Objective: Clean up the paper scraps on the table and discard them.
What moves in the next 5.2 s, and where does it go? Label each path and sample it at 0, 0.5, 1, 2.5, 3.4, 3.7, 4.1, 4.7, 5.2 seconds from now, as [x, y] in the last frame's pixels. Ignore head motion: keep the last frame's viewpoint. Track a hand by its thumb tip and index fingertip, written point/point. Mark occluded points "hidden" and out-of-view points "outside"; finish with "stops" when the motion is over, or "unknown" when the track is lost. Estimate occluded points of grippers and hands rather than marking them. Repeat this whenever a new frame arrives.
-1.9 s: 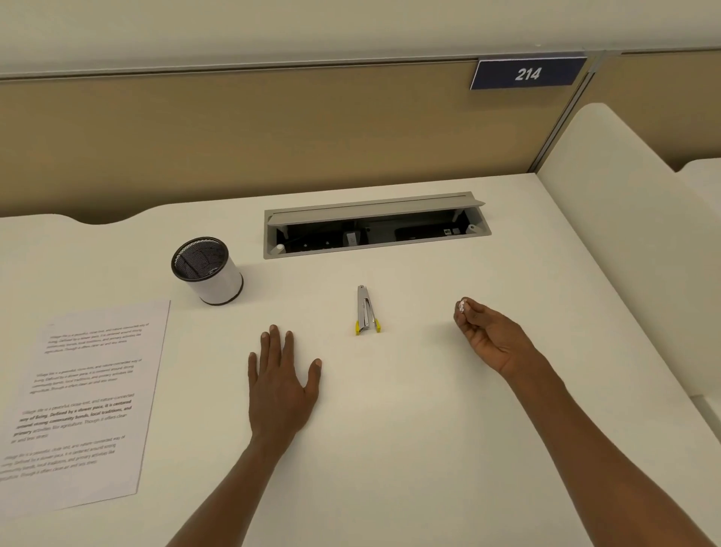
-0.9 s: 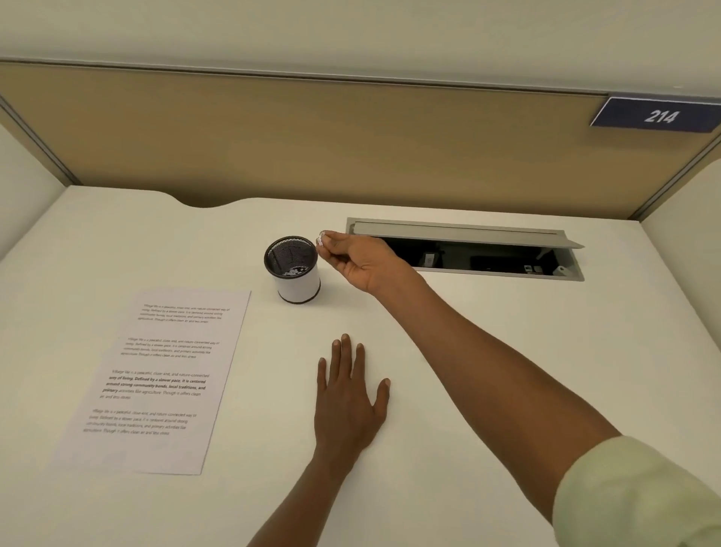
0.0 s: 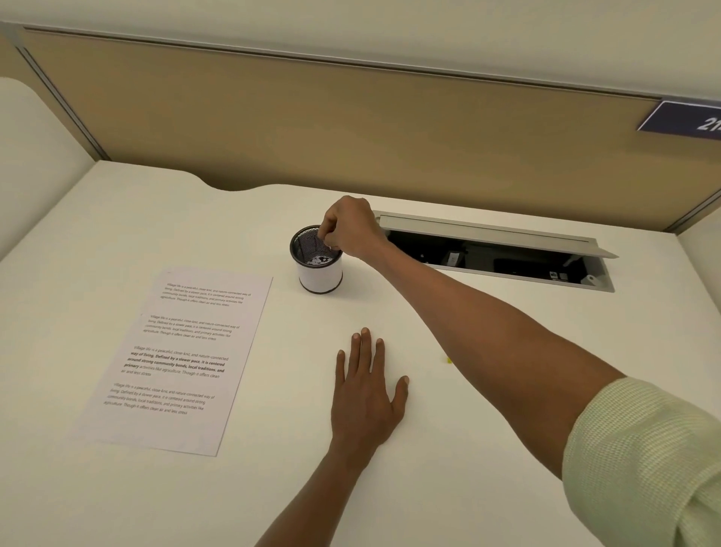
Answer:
small white paper scrap: [594, 394] [594, 394] [594, 394] [594, 394] [594, 394] hidden hidden hidden [586, 380]
right hand: [338, 240]/[324, 239] [337, 238]/[323, 234] [337, 239]/[317, 231] [540, 408]/[558, 377] [563, 399]/[594, 381] [570, 391]/[564, 386] [589, 383]/[590, 396] [584, 392]/[589, 402] [583, 381]/[583, 376]

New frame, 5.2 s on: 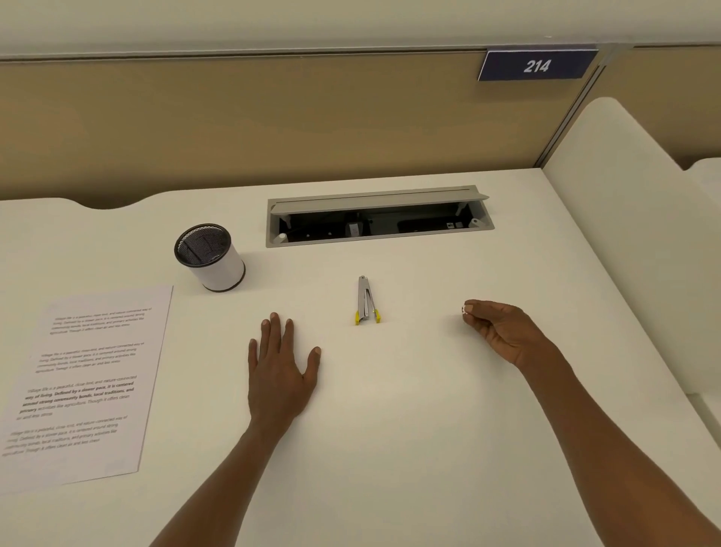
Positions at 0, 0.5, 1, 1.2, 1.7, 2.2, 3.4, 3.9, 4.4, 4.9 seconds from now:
small white paper scrap: [464, 309] [401, 295] [271, 256] [228, 239] [206, 240] hidden hidden hidden hidden hidden
right hand: [468, 311]/[467, 306] [404, 296]/[402, 291] [275, 254]/[271, 250] [231, 237]/[230, 234] [209, 227]/[203, 232] [211, 239]/[202, 236] [217, 234]/[209, 236] [356, 291]/[342, 277] [469, 337]/[513, 328] [485, 299]/[518, 294]

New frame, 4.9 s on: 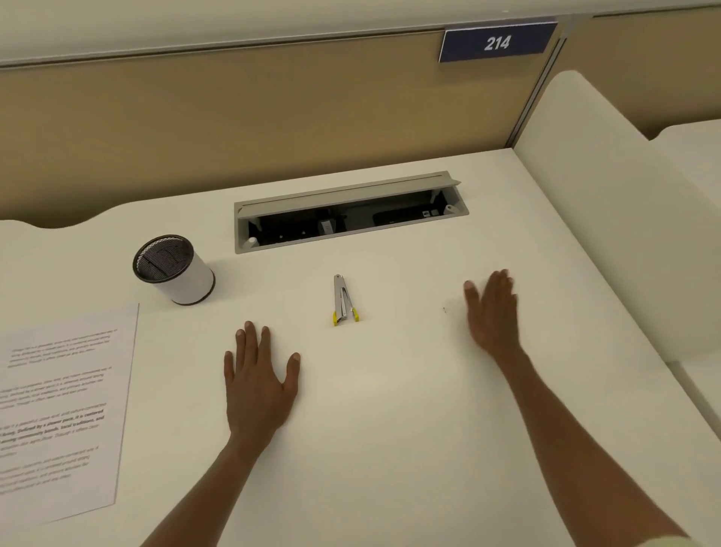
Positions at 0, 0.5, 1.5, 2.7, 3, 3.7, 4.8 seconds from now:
right hand: [464, 288]/[497, 278] [415, 281]/[424, 251] [410, 319]/[441, 288] [448, 302]/[440, 308] [454, 296]/[449, 303] [301, 270]/[298, 275] [174, 256]/[169, 253]

